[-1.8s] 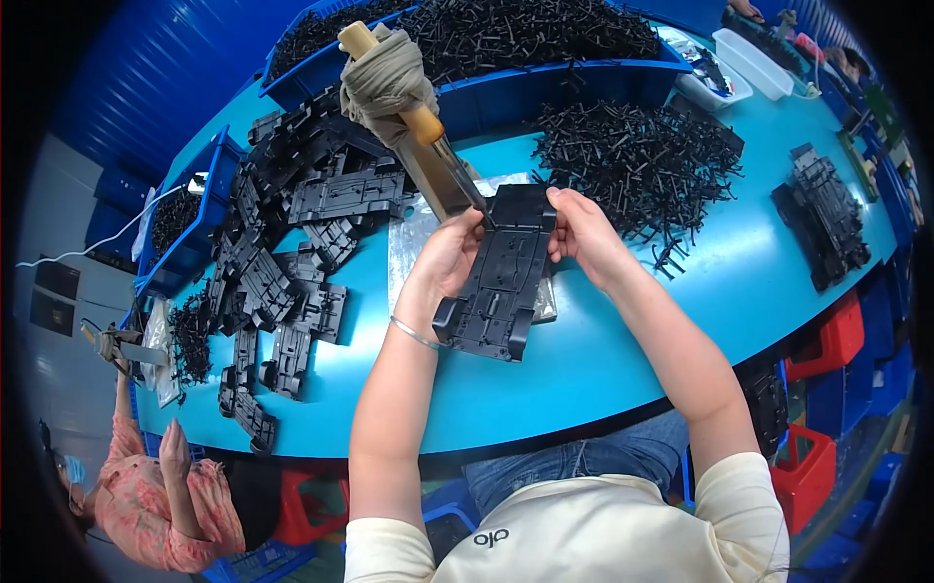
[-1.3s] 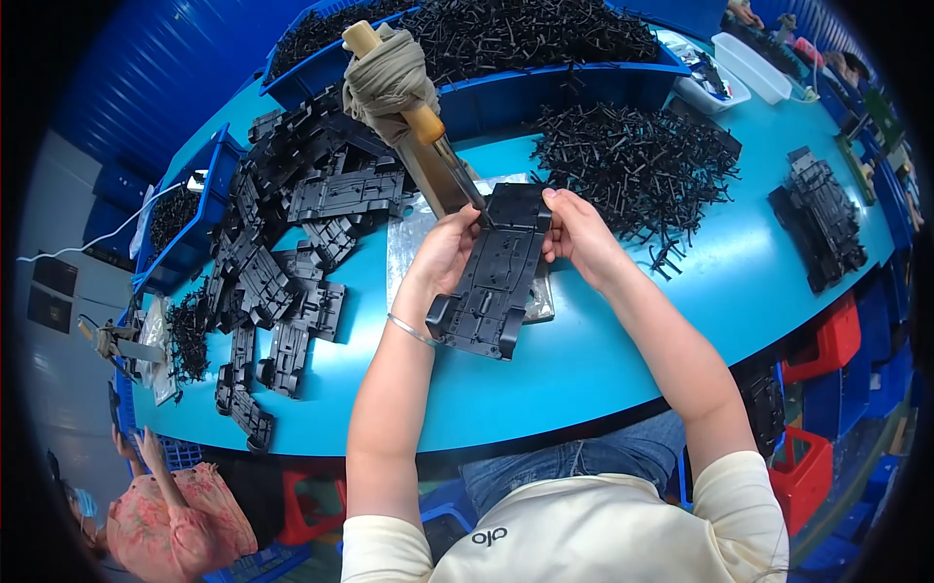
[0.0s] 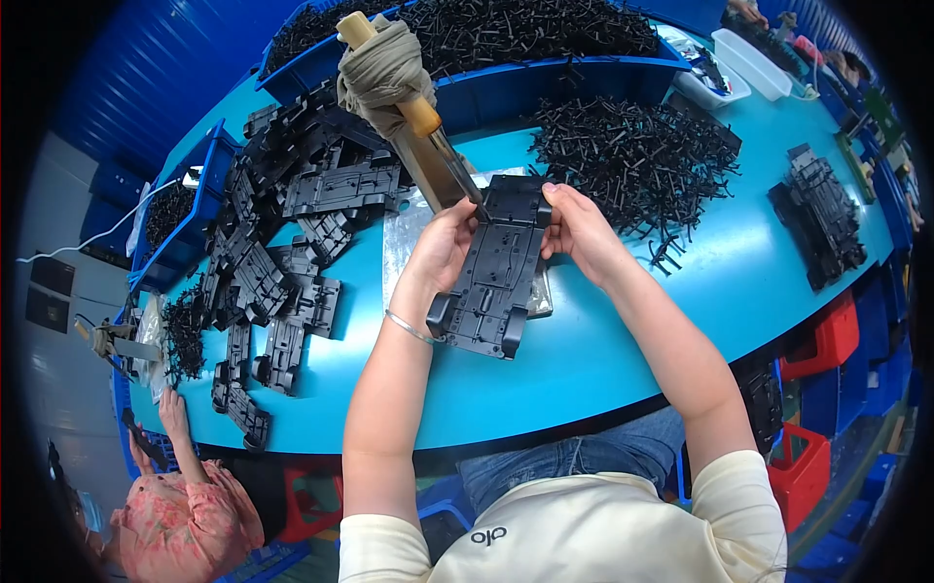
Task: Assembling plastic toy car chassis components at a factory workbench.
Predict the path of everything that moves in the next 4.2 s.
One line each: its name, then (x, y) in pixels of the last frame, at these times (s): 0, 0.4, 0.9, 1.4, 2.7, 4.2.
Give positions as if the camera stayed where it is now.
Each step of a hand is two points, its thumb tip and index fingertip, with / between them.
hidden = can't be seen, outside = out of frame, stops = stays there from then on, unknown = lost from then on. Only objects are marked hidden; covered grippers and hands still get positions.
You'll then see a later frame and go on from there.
black plastic toy car chassis: (493, 267) (485, 253) (478, 245) (475, 245) (471, 226) (463, 234)
left hand: (470, 200)/(480, 203) (460, 216)/(472, 213) (451, 236)/(452, 246) (450, 236)/(451, 245) (436, 216)/(418, 234) (430, 220)/(417, 235)
right hand: (548, 186)/(541, 208) (550, 185)/(523, 200) (540, 192)/(521, 202) (541, 192)/(520, 200) (530, 200)/(521, 203) (523, 199)/(520, 212)

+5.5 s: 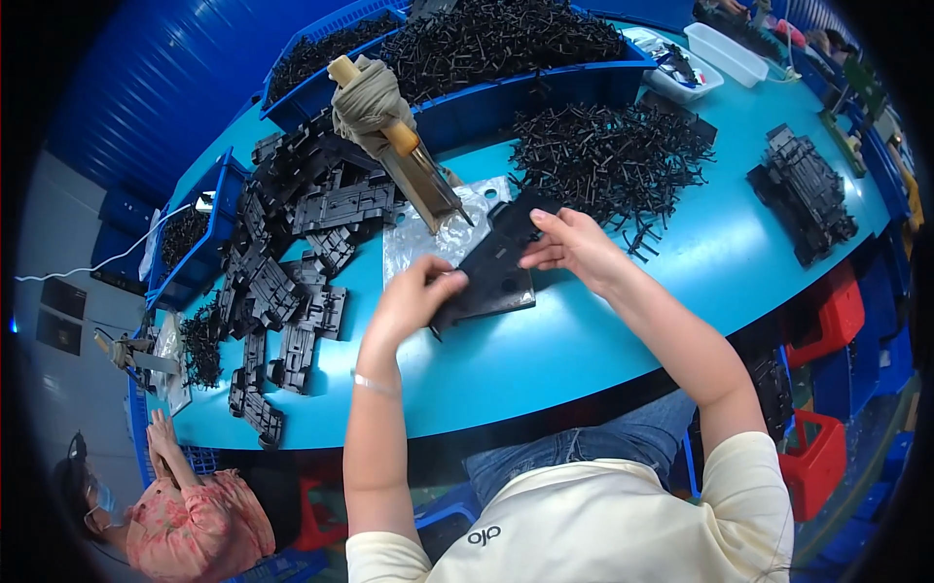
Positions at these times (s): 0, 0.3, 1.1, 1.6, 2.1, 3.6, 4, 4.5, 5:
black plastic toy car chassis: (493, 262) (526, 294) (550, 356) (537, 365) (551, 353) hidden hidden hidden hidden
black plastic toy car chassis: hidden hidden hidden hidden hidden hidden (300, 288) (315, 304) (387, 331)
small black plastic frame piece: hidden hidden hidden hidden hidden (644, 241) (643, 272) (676, 264) (673, 274)
left hand: (462, 282)/(446, 272) (541, 374)/(512, 304) (532, 427)/(574, 363) (515, 433)/(559, 368) (547, 426)/(569, 358) (353, 325)/(325, 306) (319, 306)/(284, 295) (335, 372)/(329, 345) (420, 345)/(378, 304)
right hand: (535, 213)/(538, 229) (578, 259)/(582, 244) outside (576, 329)/(580, 316) (590, 320)/(595, 312) (659, 270)/(656, 249) (653, 287)/(659, 276) (681, 241)/(685, 242) (678, 255)/(680, 251)

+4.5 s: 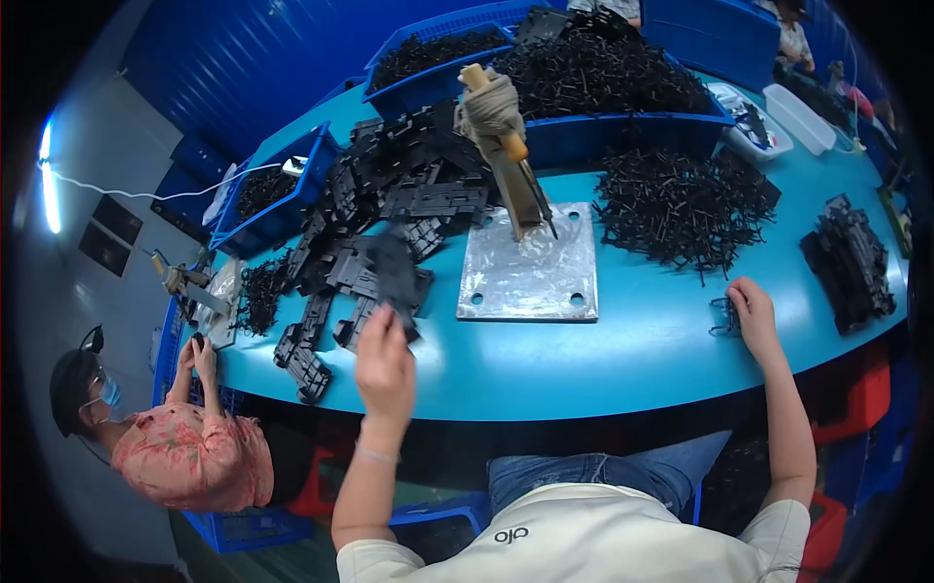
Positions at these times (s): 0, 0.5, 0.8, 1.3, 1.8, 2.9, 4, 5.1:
black plastic toy car chassis: (394, 280) (451, 323) (462, 365) (584, 400) (589, 400) (580, 411) (594, 409) (593, 403)
small black plastic frame piece: (724, 313) (719, 321) (718, 337) (599, 372) (591, 378) (582, 373) (597, 371) (597, 364)
left hand: (396, 347)/(399, 320) (479, 343)/(449, 296) (453, 392)/(463, 324) (570, 391)/(578, 362) (589, 404)/(584, 365) (579, 380)/(577, 363) (556, 378)/(551, 358) (573, 379)/(569, 379)
right hand: (732, 292)/(734, 294) (727, 304)/(729, 301) (727, 319)/(729, 325) (613, 369)/(614, 370) (609, 367)/(610, 373) (603, 392)/(605, 377) (595, 391)/(619, 353) (593, 378)/(620, 355)

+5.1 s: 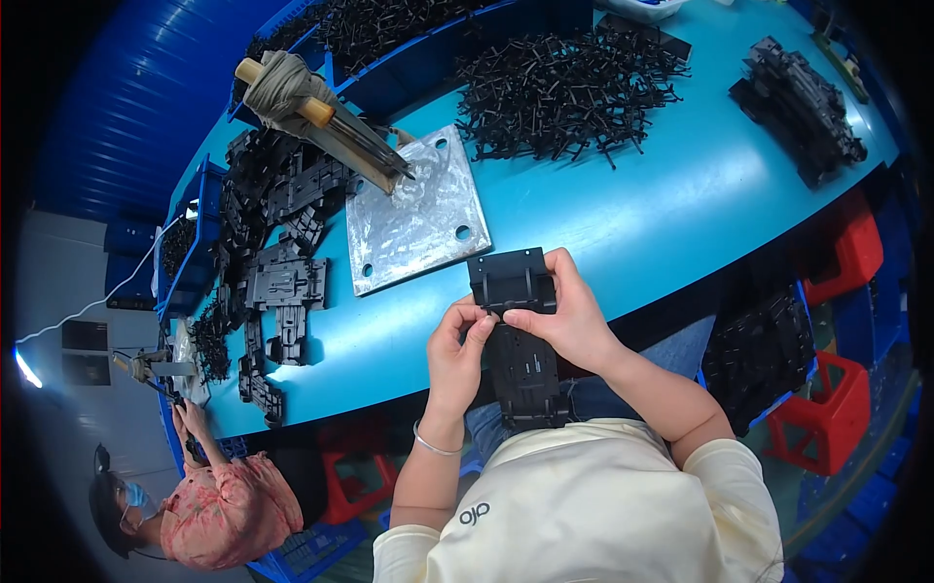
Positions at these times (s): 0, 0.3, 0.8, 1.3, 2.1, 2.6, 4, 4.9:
black plastic toy car chassis: (521, 340) (520, 339) (521, 336) (526, 339) (527, 335) (525, 288) (481, 300) (469, 254)
left hand: (490, 320)/(487, 320) (488, 319)/(485, 319) (489, 311)/(487, 314) (493, 321)/(487, 321) (498, 309)/(487, 283) (524, 325)/(498, 268) (433, 254)/(451, 248) (417, 196)/(439, 191)
right hand: (508, 314)/(535, 277) (507, 311)/(532, 275) (509, 308)/(528, 268) (510, 311)/(525, 275) (516, 323)/(519, 275) (507, 300)/(538, 241) (480, 242)/(484, 245) (475, 172)/(468, 185)

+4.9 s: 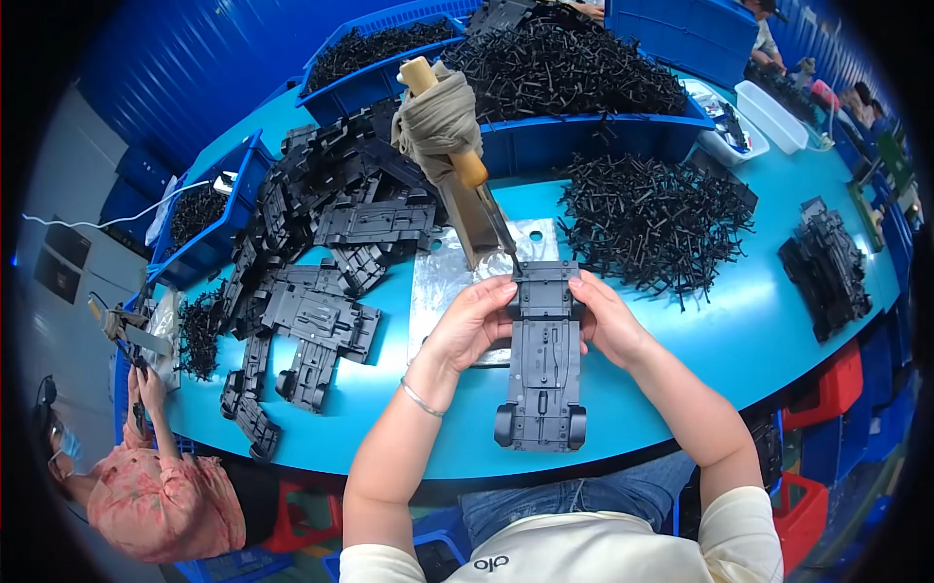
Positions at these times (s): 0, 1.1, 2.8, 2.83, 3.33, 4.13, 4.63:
black plastic toy car chassis: (543, 356) (536, 356) (504, 353) stops
left hand: (511, 284)/(528, 283) (505, 283)/(521, 280) (472, 279)/(490, 279) stops
right hand: (574, 280)/(557, 287) (569, 280)/(550, 288) (540, 281)/(531, 296) stops

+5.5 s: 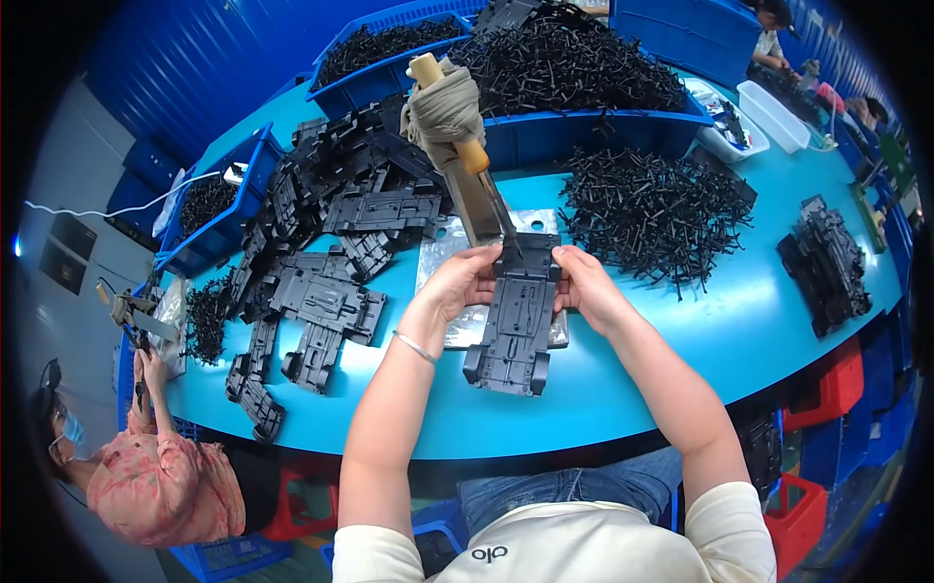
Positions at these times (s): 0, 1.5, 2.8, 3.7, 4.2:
black plastic toy car chassis: (518, 313) (524, 300) (504, 280) stops
left hand: (497, 245)/(507, 256) (504, 240)/(514, 235) (493, 263)/(496, 272) stops
right hand: (555, 250)/(546, 264) (572, 232)/(562, 246) (565, 240)/(546, 242) stops

